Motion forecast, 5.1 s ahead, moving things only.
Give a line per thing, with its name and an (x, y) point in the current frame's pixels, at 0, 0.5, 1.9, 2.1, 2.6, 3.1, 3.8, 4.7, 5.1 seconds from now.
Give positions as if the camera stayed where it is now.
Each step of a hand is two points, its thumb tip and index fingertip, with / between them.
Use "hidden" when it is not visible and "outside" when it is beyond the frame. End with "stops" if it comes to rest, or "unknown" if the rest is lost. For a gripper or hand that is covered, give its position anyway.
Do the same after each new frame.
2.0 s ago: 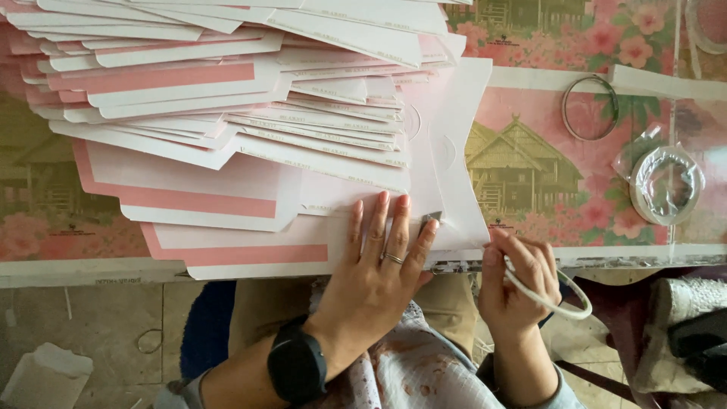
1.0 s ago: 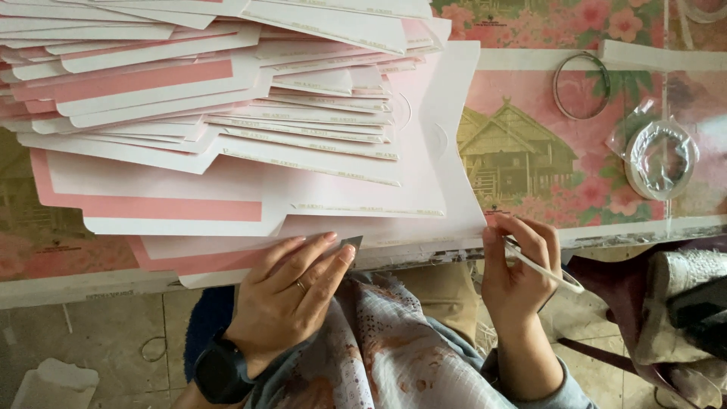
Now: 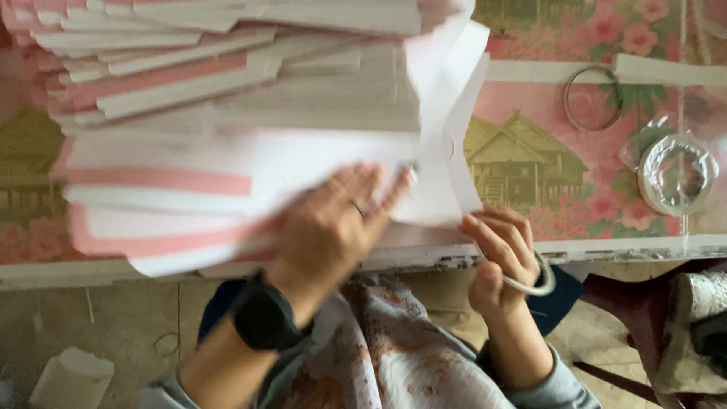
thin white tape roll: (527, 274) (562, 274) (512, 292) (569, 274) (600, 268) (547, 266) (479, 277) (562, 265) (527, 269)
small metal cutting blade: (411, 170) (423, 173) (363, 245) (363, 244) (534, 247) (405, 175) (340, 232) (521, 238) (392, 161)
pink and white paper blank: (270, 165) (283, 177) (245, 147) (245, 147) (245, 147) (245, 147) (245, 147) (245, 147) hidden
pink and white paper blank: (270, 218) (293, 222) (299, 188) (299, 188) (299, 188) (272, 170) (260, 165) (260, 165) hidden
pink and white paper blank: hidden hidden (323, 223) (323, 223) (323, 223) (292, 199) (298, 193) (298, 193) (278, 155)
pink and white paper blank: hidden hidden hidden hidden hidden (324, 231) (324, 231) (324, 231) (261, 212)
left hand: (368, 200)/(418, 183) (366, 206)/(417, 178) (335, 276)/(362, 252) (341, 267)/(361, 248) (479, 269)/(517, 248) (365, 206)/(403, 183) (332, 264)/(332, 238) (478, 279)/(509, 249) (343, 193)/(392, 170)
right hand: (497, 261)/(476, 220) (527, 240)/(515, 216) (463, 246)/(460, 233) (513, 232)/(519, 223) (530, 226)/(536, 225) (514, 241)/(500, 210) (421, 250)/(412, 232) (509, 227)/(502, 226) (503, 251)/(488, 219)

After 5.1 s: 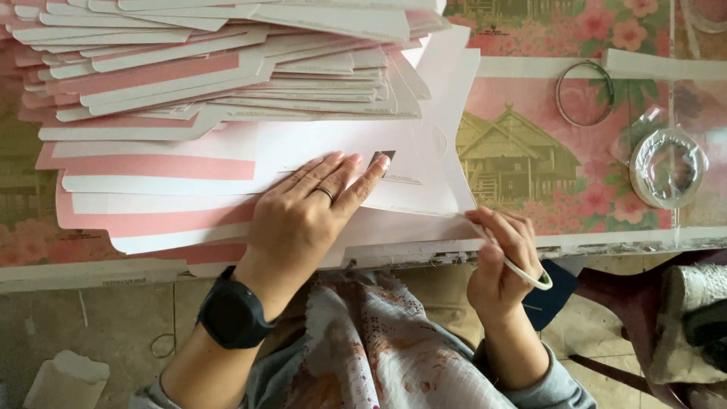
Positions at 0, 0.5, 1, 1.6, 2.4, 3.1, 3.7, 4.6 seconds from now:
thin white tape roll: (521, 264) (549, 328) (459, 266) (543, 261) (541, 289) (521, 277) (572, 275) (518, 307)
small metal cutting blade: (385, 158) (477, 226) (363, 256) (486, 237) (435, 216) (348, 240) (510, 237) (405, 220)
pink and white paper blank: (270, 153) (232, 143) (232, 143) (232, 143) (232, 143) (232, 143) (232, 143) hidden
pink and white paper blank: (254, 211) (281, 176) (281, 176) (281, 176) (281, 176) (281, 176) (281, 176) hidden
pink and white paper blank: hidden (319, 213) (318, 211) (318, 211) (295, 211) (286, 208) (286, 208) hidden
pink and white paper blank: hidden (328, 245) (328, 245) (328, 245) (328, 245) (328, 245) (328, 245) (269, 188)
left hand: (337, 191)/(385, 166) (447, 254)/(476, 225) (326, 274)/(352, 256) (453, 277)/(480, 247) (435, 264)/(441, 217) (329, 274)/(347, 250) (442, 250)/(493, 232) (376, 255)/(398, 219)
right hand: (497, 246)/(482, 215) (494, 283)/(490, 271) (404, 245)/(398, 221) (485, 222)/(489, 221) (486, 247)/(487, 237) (465, 238)/(468, 223) (519, 232)/(520, 229) (454, 280)/(444, 274)

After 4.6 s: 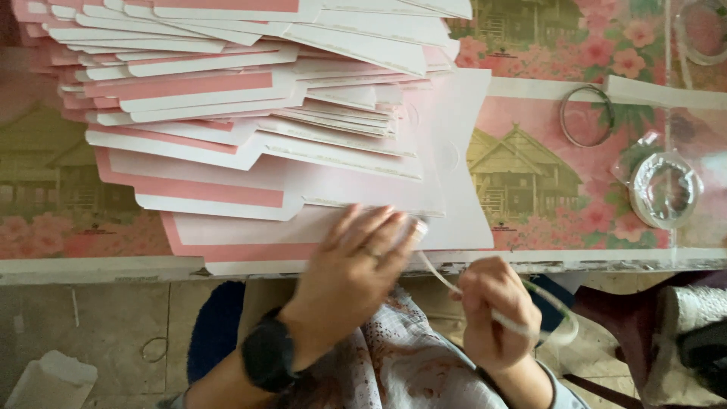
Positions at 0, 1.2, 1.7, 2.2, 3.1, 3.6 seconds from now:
thin white tape roll: (532, 311) (579, 263) (550, 270) (555, 274) (493, 269) (551, 267)
small metal cutting blade: (421, 223) (530, 246) (404, 156) (406, 155) (354, 225) (378, 239)
pink and white paper blank: (295, 184) (302, 182) (307, 165) (298, 166) hidden hidden
pink and white paper blank: (300, 234) (300, 234) (321, 209) (305, 207) (318, 180) (318, 180)
left hand: (391, 256)/(415, 222) (483, 266)/(522, 246) (348, 198)/(401, 169) (346, 183)/(392, 157) (338, 255)/(350, 229) (365, 262)/(383, 243)
right hand: (468, 283)/(458, 276) (529, 242)/(523, 231) (511, 249)/(493, 220) (509, 226)/(501, 217) (438, 249)/(427, 231) (503, 231)/(509, 221)

